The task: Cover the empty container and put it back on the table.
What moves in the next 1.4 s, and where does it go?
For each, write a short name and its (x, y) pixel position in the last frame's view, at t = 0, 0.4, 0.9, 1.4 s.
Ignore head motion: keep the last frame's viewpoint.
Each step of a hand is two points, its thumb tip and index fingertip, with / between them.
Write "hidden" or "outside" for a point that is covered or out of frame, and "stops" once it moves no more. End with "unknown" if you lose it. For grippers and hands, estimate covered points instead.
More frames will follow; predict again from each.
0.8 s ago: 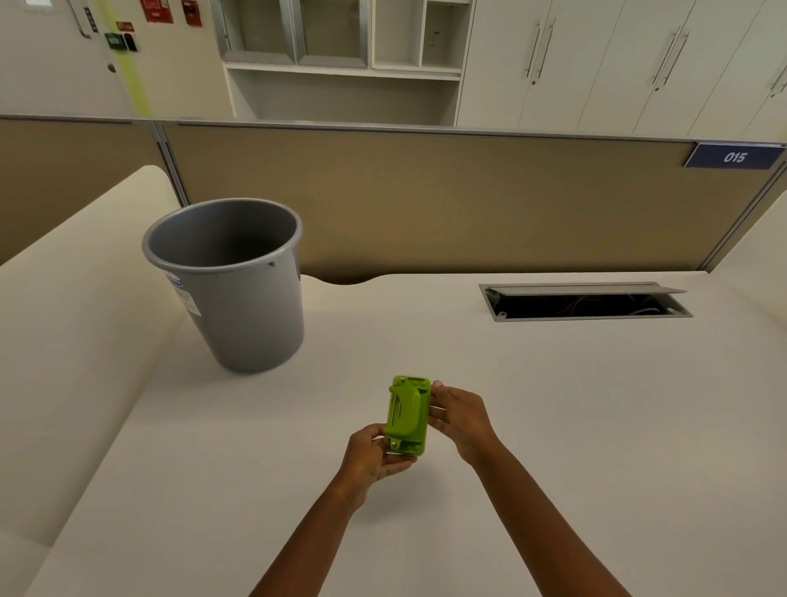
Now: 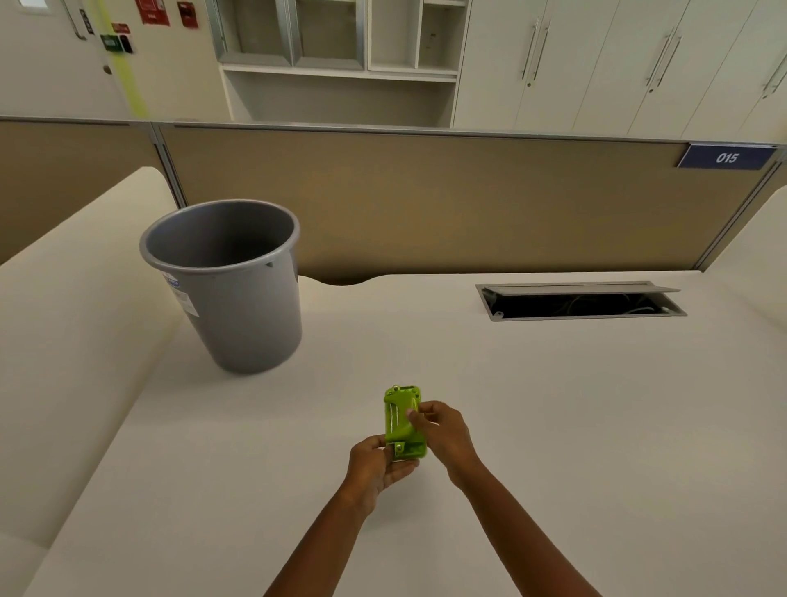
green plastic container with lid: (405, 422) (422, 420) (444, 407) (443, 405)
left hand: (388, 450)/(404, 440) (370, 443)/(378, 434) (355, 423)/(344, 433) (367, 431)/(347, 408)
right hand: (407, 409)/(407, 411) (427, 409)/(425, 421) (451, 398)/(460, 408) (454, 397)/(458, 407)

